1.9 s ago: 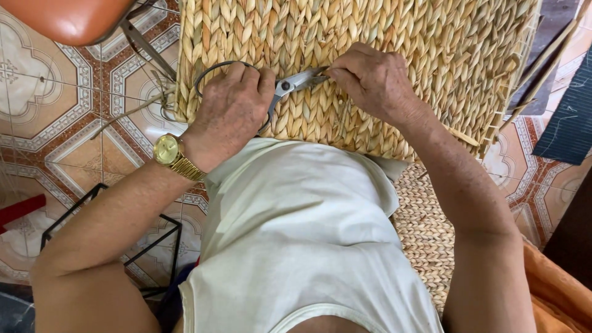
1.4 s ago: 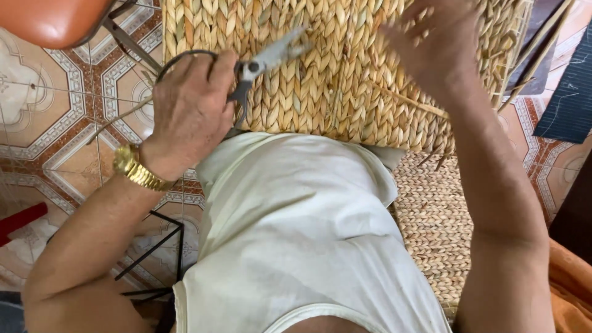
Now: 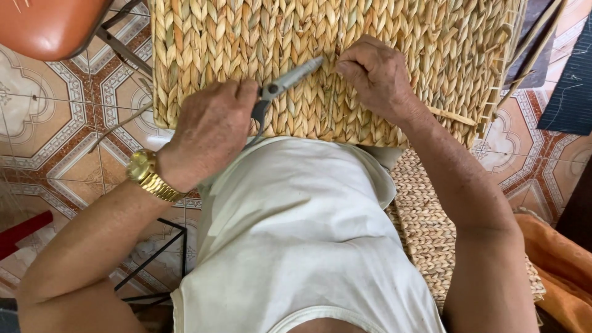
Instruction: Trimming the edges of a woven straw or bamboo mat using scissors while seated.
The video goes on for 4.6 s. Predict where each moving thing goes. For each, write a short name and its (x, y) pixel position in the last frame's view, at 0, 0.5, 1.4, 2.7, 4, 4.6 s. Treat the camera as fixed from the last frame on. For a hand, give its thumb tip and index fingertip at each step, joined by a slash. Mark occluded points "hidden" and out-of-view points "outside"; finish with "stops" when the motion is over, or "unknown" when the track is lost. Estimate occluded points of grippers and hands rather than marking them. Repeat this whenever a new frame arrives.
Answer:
metal scissors with dark handles: (271, 91) (287, 91) (270, 81) (244, 50) outside outside
left hand: (245, 101)/(245, 91) (261, 96)/(260, 84) (243, 102)/(245, 70) (227, 71)/(222, 46) outside outside
right hand: (338, 61)/(344, 68) (336, 78)/(341, 72) (420, 55)/(417, 54) (467, 49)/(461, 58) outside outside

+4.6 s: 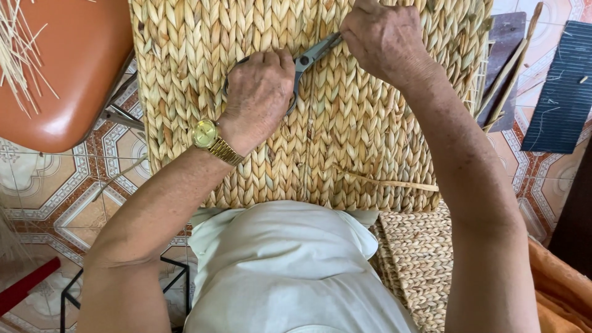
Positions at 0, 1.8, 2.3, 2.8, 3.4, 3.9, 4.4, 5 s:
metal scissors with dark handles: (302, 62) (318, 62) (367, 42) (311, 44) (345, 105) (361, 96) (309, 106) (310, 145)
left hand: (278, 74)/(277, 53) (297, 71)/(293, 52) (346, 49)/(345, 30) (303, 59)/(295, 54) (323, 108)/(328, 88) (341, 100)/(342, 81) (288, 129)/(290, 95) (285, 157)/(292, 133)

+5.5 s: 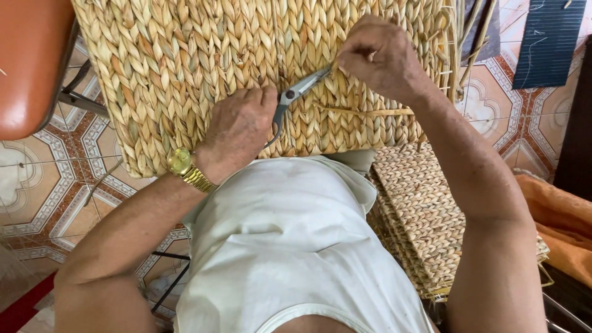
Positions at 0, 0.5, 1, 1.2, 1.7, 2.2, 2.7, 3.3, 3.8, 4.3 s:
metal scissors with dark handles: (289, 95) (221, 107) (249, 108) (218, 90) (265, 96) (305, 106) (318, 105) (319, 108) (332, 107) (227, 61)
long straw strand: (370, 113) (370, 113) (370, 113) (370, 113) (366, 76) (378, 81) (378, 85) (383, 90) (383, 99) hidden
left hand: (265, 105)/(264, 89) (205, 136)/(197, 100) (226, 121)/(226, 104) (213, 108)/(198, 86) (247, 120)/(245, 87) (278, 114)/(284, 96) (296, 109)/(296, 100) (292, 112)/(297, 99) (306, 109)/(312, 92) (220, 85)/(207, 62)
right hand: (341, 58)/(342, 60) (286, 76)/(283, 64) (292, 67)/(296, 66) (343, 18)/(346, 22) (378, 75)/(378, 81) (362, 85)/(363, 74) (366, 82)/(367, 80) (372, 85)/(369, 84) (369, 93)/(367, 90) unknown

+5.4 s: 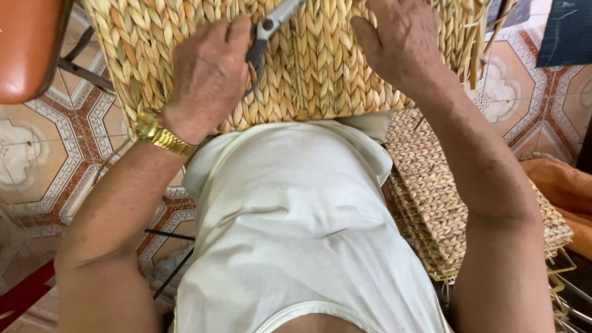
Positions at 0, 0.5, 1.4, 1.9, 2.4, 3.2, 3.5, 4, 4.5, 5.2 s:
metal scissors with dark handles: (265, 28) (227, 99) (297, 73) (404, 91) (416, 90) outside (347, 25) (388, 35) outside (334, 35)
large woven straw mat: (291, 51) (291, 51) (264, 33) (243, 41) stops
left hand: (247, 53)/(240, 31) (208, 118)/(204, 86) (269, 84)/(274, 59) (378, 86)/(384, 77) (387, 84)/(386, 78) (313, 11)/outside (319, 46)/(327, 17) (359, 37)/(366, 18) (302, 10)/outside (303, 41)/(311, 18)
right hand: (354, 20)/(357, 19) (311, 93)/(315, 92) (445, 57)/(455, 61) (472, 79)/(473, 84) (469, 93)/(472, 97) (470, 29)/(479, 15) (442, 10)/(445, 5) (458, 15)/(460, 25) unknown

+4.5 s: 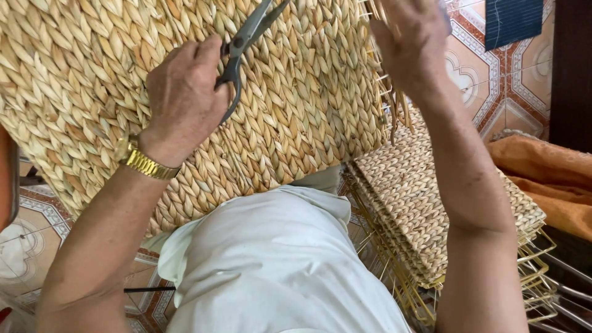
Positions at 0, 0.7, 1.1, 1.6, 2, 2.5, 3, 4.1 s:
metal scissors with dark handles: (237, 44) (267, 82) (263, 85) (264, 79) (239, 78) (273, 78) (287, 70) (214, 15)
left hand: (230, 69)/(219, 51) (241, 93)/(242, 72) (239, 95)/(237, 72) (248, 93)/(240, 82) (227, 108)/(214, 67) (248, 87)/(247, 68) (264, 83)/(260, 75) (201, 47)/(184, 8)

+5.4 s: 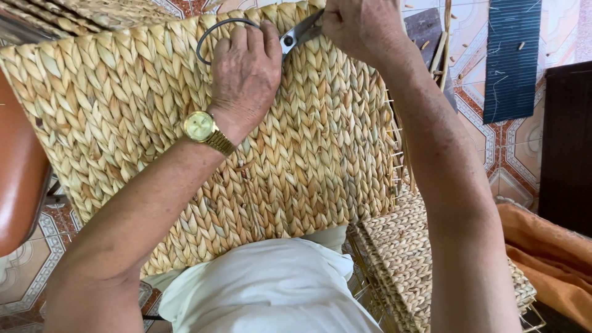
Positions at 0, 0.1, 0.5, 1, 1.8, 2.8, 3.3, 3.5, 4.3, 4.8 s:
metal scissors with dark handles: (287, 42) (289, 40) (282, 45) (308, 85) (293, 65) (342, 92) (80, 114) (61, 177) (280, 125) (304, 110)
large woven straw mat: (227, 137) (227, 137) (227, 137) (227, 137) (227, 137) (227, 137) (228, 125) (226, 121) (232, 139) (232, 139)
left hand: (257, 51)/(263, 23) (259, 51)/(267, 21) (259, 52)/(255, 35) (286, 94)/(282, 74) (280, 87)/(271, 59) (321, 98)/(320, 80) (98, 134)/(68, 111) (85, 186)/(67, 184) (266, 135)/(260, 115) (288, 117)/(287, 105)
right hand: (343, 12)/(342, 25) (345, 13)/(343, 25) outside/(354, 13) (363, 42)/(368, 49) unknown

